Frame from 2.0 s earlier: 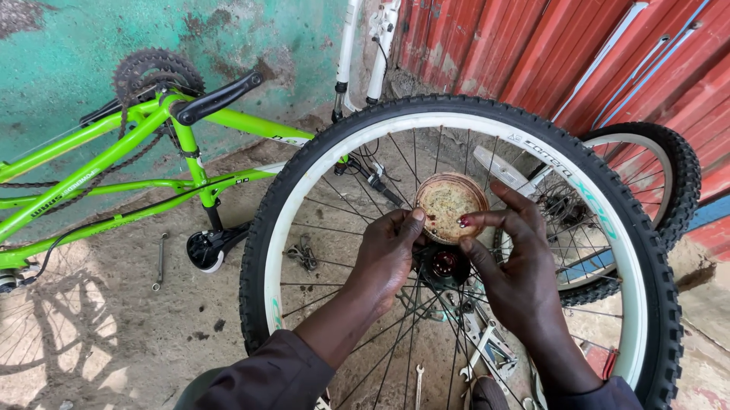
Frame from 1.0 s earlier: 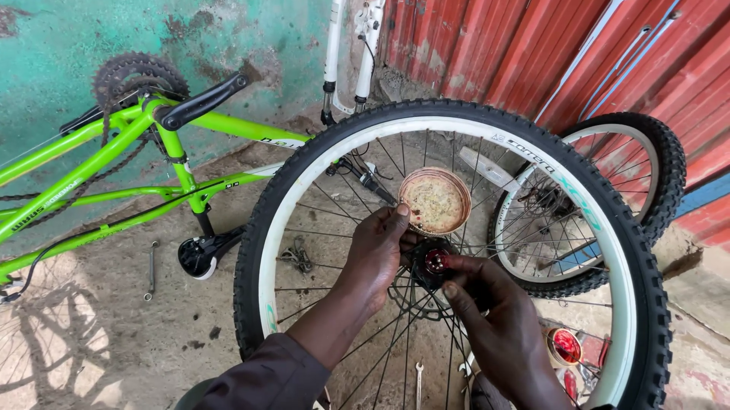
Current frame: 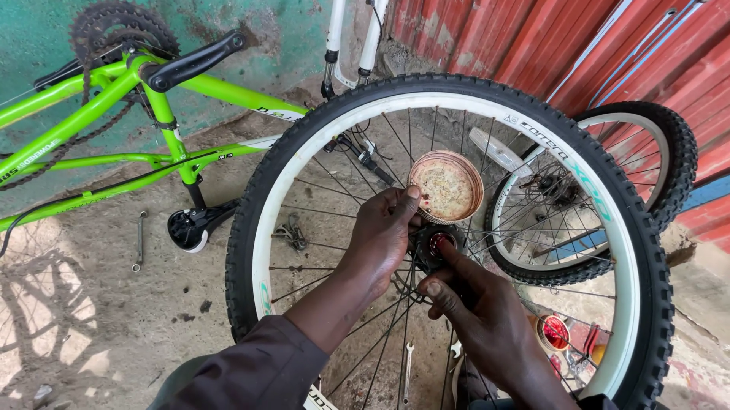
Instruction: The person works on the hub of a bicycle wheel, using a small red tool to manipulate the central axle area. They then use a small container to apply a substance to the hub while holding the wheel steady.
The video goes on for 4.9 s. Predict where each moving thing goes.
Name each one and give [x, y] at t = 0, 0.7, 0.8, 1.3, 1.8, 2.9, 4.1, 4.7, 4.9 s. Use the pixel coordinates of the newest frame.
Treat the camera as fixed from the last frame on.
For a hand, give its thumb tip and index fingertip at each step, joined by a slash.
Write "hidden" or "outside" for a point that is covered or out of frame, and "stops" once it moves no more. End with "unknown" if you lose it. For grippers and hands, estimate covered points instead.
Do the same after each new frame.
right hand: [430, 287]/[442, 249] [437, 286]/[443, 250] [445, 280]/[450, 247] [433, 287]/[440, 254] [420, 290]/[438, 249] [432, 291]/[438, 258] [427, 291]/[442, 248] [438, 293]/[447, 249] [431, 297]/[444, 246]

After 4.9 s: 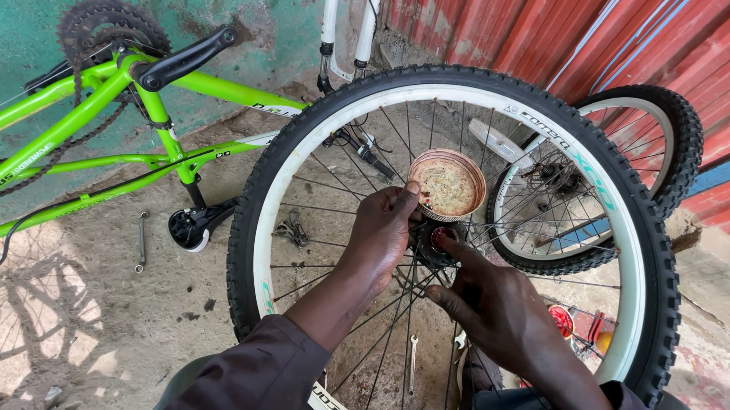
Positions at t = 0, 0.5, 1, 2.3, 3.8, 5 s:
right hand: [430, 290]/[443, 238] [425, 290]/[439, 238] [445, 286]/[453, 238] [436, 297]/[454, 241] [438, 280]/[454, 244] [441, 286]/[435, 245]

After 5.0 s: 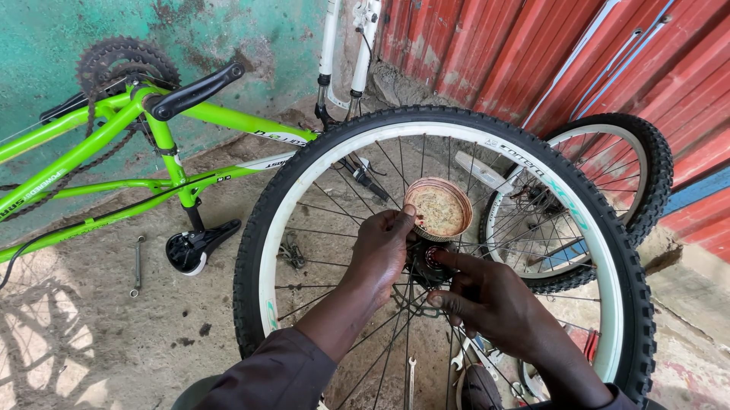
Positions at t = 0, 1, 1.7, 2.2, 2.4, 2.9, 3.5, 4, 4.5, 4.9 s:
large bicycle wheel with white rim and teal lettering: [435, 262] [435, 263] [434, 260] [436, 260] [435, 260] [437, 261] [419, 257] [407, 258] [407, 263] [421, 256]
small round shallow container lid: [437, 208] [437, 210] [445, 209] [449, 212] [449, 213] [449, 214] [429, 195] [423, 195] [418, 200] [398, 187]
left hand: [410, 212]/[416, 230] [410, 211]/[415, 233] [414, 214]/[421, 227] [418, 218]/[425, 224] [418, 218]/[425, 225] [417, 218]/[425, 226] [399, 199]/[407, 212] [390, 199]/[397, 215] [385, 204]/[388, 214] [368, 194]/[370, 205]
right hand: [434, 303]/[428, 264] [445, 296]/[437, 257] [452, 266]/[465, 227] [426, 275]/[436, 232] [423, 278]/[434, 234] [435, 273]/[443, 231] [459, 277]/[493, 246] [432, 314]/[459, 258] [443, 303]/[460, 263] [445, 280]/[475, 245]

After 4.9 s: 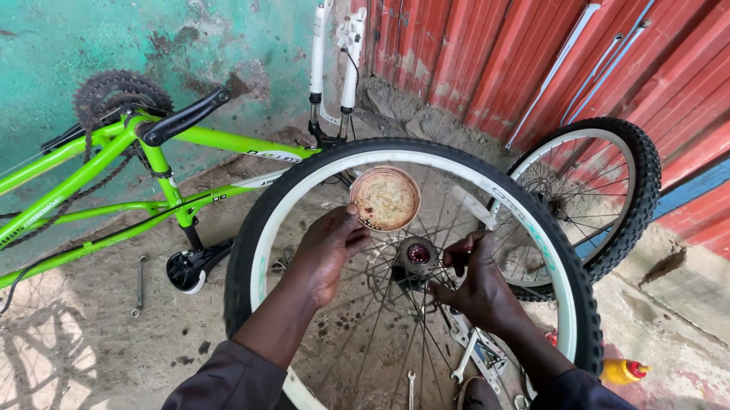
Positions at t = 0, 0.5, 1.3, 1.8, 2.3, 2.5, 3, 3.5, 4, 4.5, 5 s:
large bicycle wheel with white rim and teal lettering: [413, 264] [431, 256] [417, 253] [403, 261] [400, 261] [409, 261] [413, 269] [416, 268] stops
small round shallow container lid: [384, 198] [399, 203] [396, 196] [393, 191] [412, 194] [408, 195] [417, 208] [418, 206] [417, 203] [412, 196] [422, 208]
left hand: [355, 207]/[360, 217] [371, 215]/[380, 221] [369, 210]/[380, 219] [364, 209]/[374, 203] [381, 212]/[392, 216] [377, 213]/[390, 213] [386, 222]/[399, 228] [384, 220]/[397, 227] [383, 216]/[398, 221] [378, 207]/[394, 211] [387, 214]/[400, 225]
right hand: [437, 287]/[465, 251] [417, 288]/[460, 261] [420, 288]/[458, 268] [416, 306]/[439, 282] [419, 302]/[450, 270] [426, 298]/[448, 263] [419, 309]/[430, 275] [410, 314]/[426, 274] [433, 298]/[448, 263] [423, 303]/[437, 258] [416, 305]/[433, 263]

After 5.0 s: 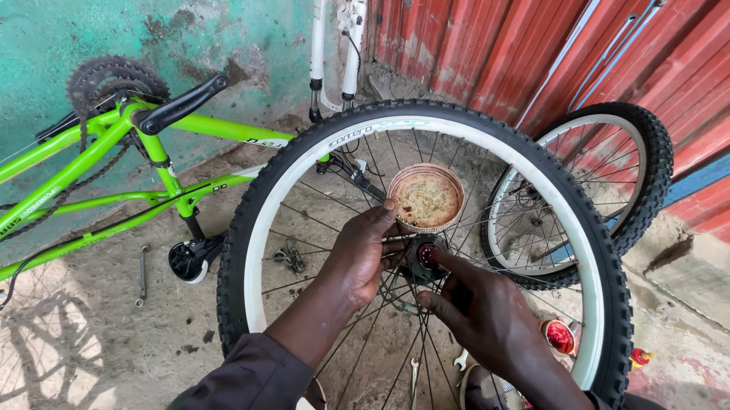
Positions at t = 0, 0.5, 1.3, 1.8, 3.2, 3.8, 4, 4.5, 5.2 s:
left hand: [389, 204]/[402, 215] [393, 207]/[403, 223] [392, 210]/[405, 219] [393, 211]/[404, 222] [389, 211]/[398, 224] [388, 204]/[397, 220] [387, 203]/[396, 219] [398, 216]/[406, 224] [401, 219]/[408, 231]
right hand: [420, 297]/[437, 255] [418, 299]/[431, 253] [427, 296]/[430, 271] [452, 274]/[446, 262] [479, 245]/[455, 229] [468, 244]/[444, 222] [470, 239]/[445, 218] [438, 252]/[443, 221] [423, 262]/[438, 217]

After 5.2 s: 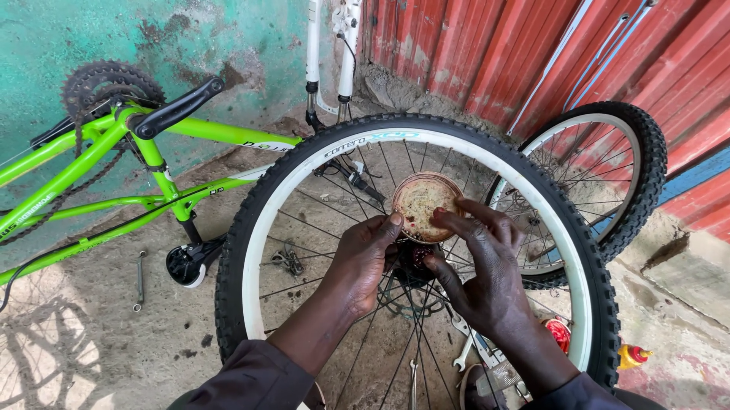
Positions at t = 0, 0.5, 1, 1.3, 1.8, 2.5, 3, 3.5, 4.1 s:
right hand: [422, 264]/[436, 218] [417, 267]/[435, 209] [493, 218]/[533, 182] [423, 269]/[431, 224] [412, 278]/[420, 233] [454, 268]/[439, 258] [455, 278]/[426, 259] [443, 276]/[432, 261] [440, 277]/[423, 266]

